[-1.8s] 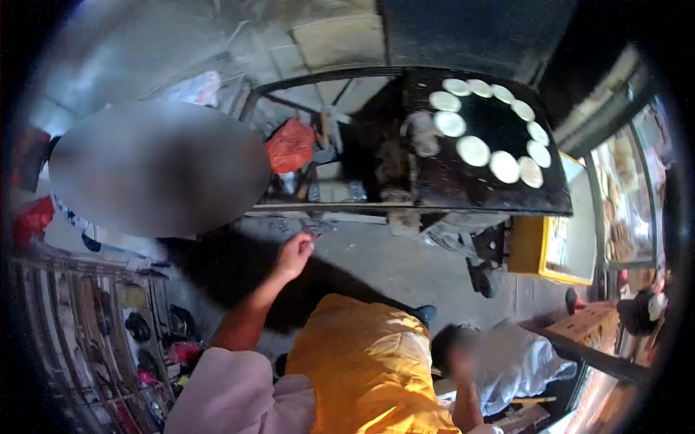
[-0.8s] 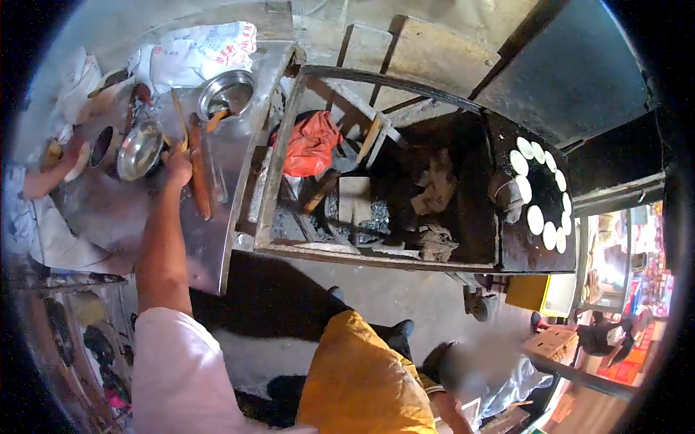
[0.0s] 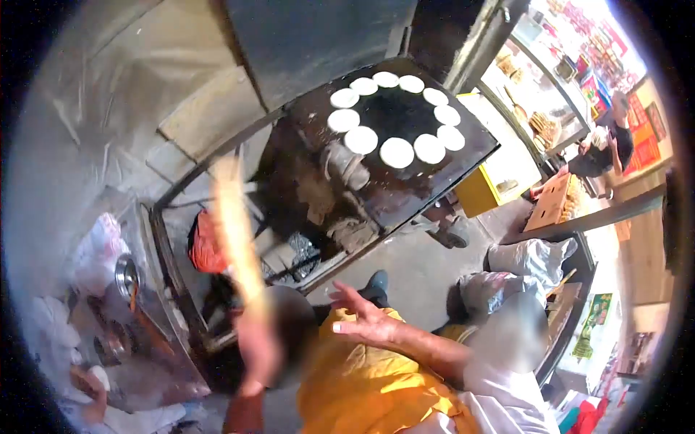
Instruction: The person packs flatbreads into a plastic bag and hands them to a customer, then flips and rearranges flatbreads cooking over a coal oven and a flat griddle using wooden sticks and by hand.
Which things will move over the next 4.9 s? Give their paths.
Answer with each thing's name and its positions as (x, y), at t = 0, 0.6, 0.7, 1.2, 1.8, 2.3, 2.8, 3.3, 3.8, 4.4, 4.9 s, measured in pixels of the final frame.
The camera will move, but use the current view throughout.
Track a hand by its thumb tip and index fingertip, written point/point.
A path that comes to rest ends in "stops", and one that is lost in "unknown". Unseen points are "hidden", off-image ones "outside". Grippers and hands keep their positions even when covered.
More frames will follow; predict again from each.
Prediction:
wooden tongs: (237, 233) (447, 214) (447, 227) (417, 196) (414, 189) (413, 178) (443, 171) (438, 86) (402, 88) (397, 86) (431, 90)
black flat griddle plate: (393, 136) (393, 136) (394, 137) (365, 154) (333, 174) (303, 191) (278, 204) stops
left hand: (257, 320)/(252, 319) (368, 166)/(366, 151) (364, 166)/(359, 159) (320, 187)/(317, 185) (266, 209)/(264, 206) (236, 235)/(234, 233) (216, 255)/(213, 254) (365, 339)/(363, 342) (384, 353)/(382, 356) (374, 343)/(368, 347) (361, 322)/(367, 323)
right hand: (340, 322)/(340, 286) (427, 265)/(446, 254) (421, 275)/(439, 269) (399, 254)/(417, 246) (407, 245)/(418, 241) (415, 232)/(425, 227) (457, 213)/(464, 200) (451, 101)/(454, 93) (418, 98)/(416, 96) (403, 91)/(404, 99) (445, 102)/(448, 94)

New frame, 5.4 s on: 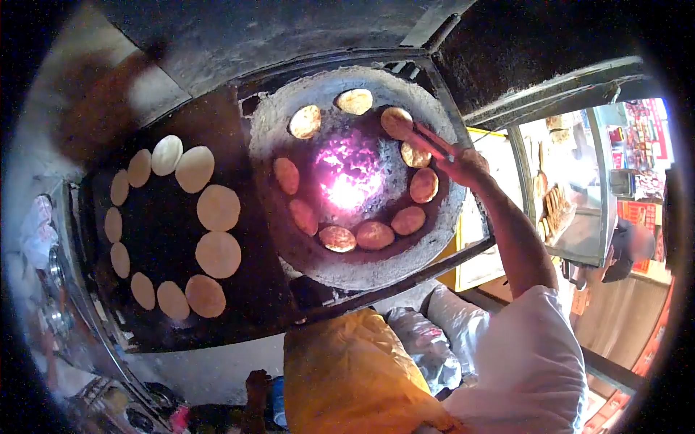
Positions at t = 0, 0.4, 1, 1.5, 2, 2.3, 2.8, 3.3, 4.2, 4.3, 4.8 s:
wooden tongs: (431, 142) (422, 158) (436, 155) (439, 169) (425, 170) (408, 180) (405, 173) (448, 164) (449, 199) (444, 192) (452, 198)
browned round flatbread: (396, 123) (396, 131) (389, 109) stops
browned round flatbread: (415, 153) (415, 153) (415, 153) (410, 142) (376, 130) (376, 141) (376, 135) (419, 146) (416, 140) stops
left hand: (256, 372)/(261, 371) (254, 366)/(259, 365) (256, 358)/(261, 359) (260, 356)/(261, 354) (259, 359)/(260, 357) (264, 366)/(262, 358) (249, 358)/(256, 357) (264, 353)/(266, 352) (267, 346)/(271, 345) stops
right hand: (442, 163)/(448, 147) (426, 179)/(423, 179) (443, 182)/(449, 181) (445, 196)/(463, 187) (436, 190)/(453, 187) (415, 206)/(410, 193) (412, 186)/(405, 187) (459, 189)/(464, 181) (470, 199)/(465, 187) (462, 194)/(458, 182) (463, 216)/(474, 221)

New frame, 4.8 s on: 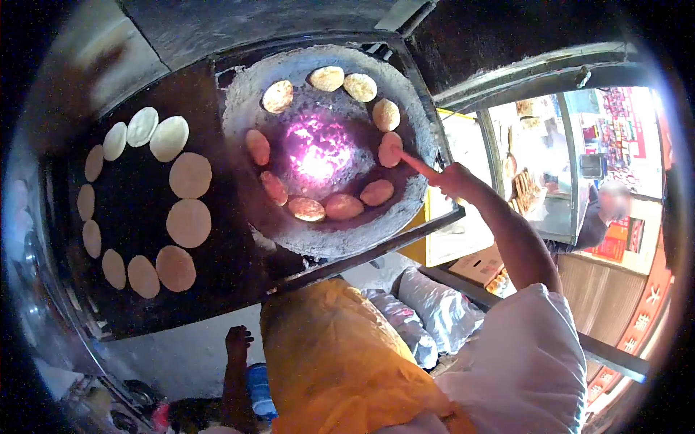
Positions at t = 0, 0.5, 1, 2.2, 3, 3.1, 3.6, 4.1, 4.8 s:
wooden tongs: (420, 167) (415, 197) (401, 187) (383, 188) (403, 213) (400, 215) (394, 217) (345, 211) (368, 232)
browned round flatbread: (376, 192) (376, 192) (377, 180) (386, 179) stops
browned round flatbread: (342, 206) (342, 206) (342, 206) (342, 206) (361, 197) stops
browned round flatbread: (306, 208) (306, 208) (306, 208) (306, 208) (306, 208) (306, 208) (306, 208) (306, 208) (320, 206)
right hand: (432, 184)/(442, 190) (444, 213)/(444, 188) (432, 201)/(434, 191) (418, 185)/(409, 171) (417, 224)/(422, 232) (414, 220)/(416, 231) (422, 241)/(428, 225) (384, 221)/(377, 200) (390, 230)/(386, 250)

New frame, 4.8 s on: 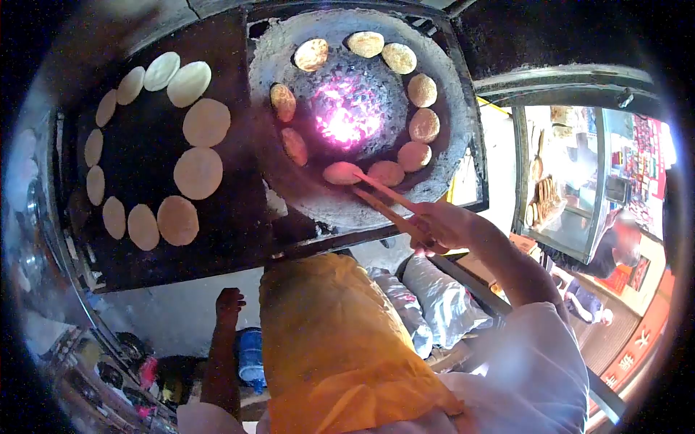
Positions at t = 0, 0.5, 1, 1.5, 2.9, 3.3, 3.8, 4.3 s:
wooden tongs: (391, 206) (348, 191) (343, 196) (332, 180) (415, 275) (420, 274) (412, 276) (420, 251)
browned round flatbread: (294, 146) (294, 146) (295, 151) (299, 148) (306, 156) stops
browned round flatbread: (282, 102) (282, 102) (282, 102) (282, 102) (291, 105) (306, 102) (310, 119) (304, 120)
left hand: (235, 293)/(236, 290) (228, 283)/(232, 282) (243, 254)/(245, 254) (257, 221)/(257, 222) (294, 111)/(300, 87) (303, 106)/(315, 87) (303, 132)/(304, 131) (302, 129)/(307, 98)
right hand: (416, 208)/(407, 229) (369, 225)/(387, 198) (374, 216)/(380, 201) (350, 206)/(354, 195) (430, 312)/(413, 300) (431, 314)/(419, 297) (425, 316)/(415, 295) (435, 301)/(427, 276)

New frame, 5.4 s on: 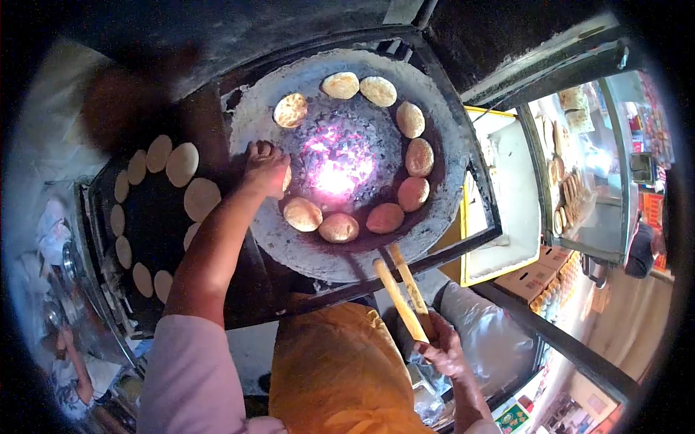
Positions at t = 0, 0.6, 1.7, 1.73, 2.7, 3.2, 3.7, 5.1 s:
wooden tongs: (404, 296) (339, 96) (272, 141) (264, 143) (419, 389) (428, 381) (409, 371) (386, 364)
black flat griddle plate: (179, 222) (179, 222) (179, 222) (179, 222) (179, 222) (179, 222) (179, 222) (202, 228)
browned round flatbread: (290, 110) (290, 110) (270, 128) (267, 128) (273, 125) stops
left hand: (274, 194)/(282, 156) (271, 366)/(277, 363) (269, 361)/(275, 358) (268, 360)/(274, 357) (285, 358)/(288, 358) (296, 362)/(299, 362) (250, 372)/(252, 371) (112, 255)/(120, 252)
right hand: (418, 345)/(425, 315) (376, 109)/(376, 84) (293, 163)/(298, 159) (279, 167)/(288, 163) (408, 407)/(414, 400) (417, 394)/(423, 383) (403, 395)/(403, 392) (382, 388)/(382, 388)

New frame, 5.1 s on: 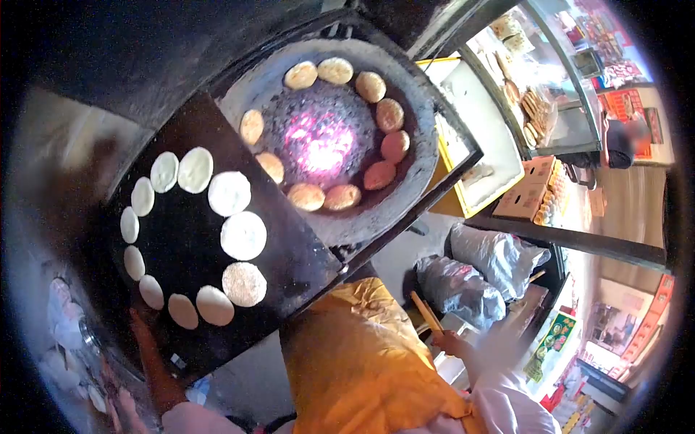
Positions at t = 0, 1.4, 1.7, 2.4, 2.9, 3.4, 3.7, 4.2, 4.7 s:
wooden tongs: (428, 316) (423, 315) (397, 371) (470, 390) outside outside hidden hidden hidden
black flat griddle plate: (212, 247) (336, 132) stops
left hand: (131, 308)/(138, 303) (341, 279)/(337, 260) (332, 341)/(332, 328) (322, 366)/(319, 365) (368, 374)/(366, 373) (341, 383)/(338, 380) (300, 392)/(299, 390) (234, 397)/(233, 394) (253, 394)/(253, 390)
right hand: (433, 340)/(433, 340) (405, 341)/(404, 339) (383, 388)/(385, 387) (444, 406)/(458, 394) outside (452, 431)/(469, 428) (410, 422)/(421, 413) (367, 430)/(370, 429) (377, 415)/(379, 413)

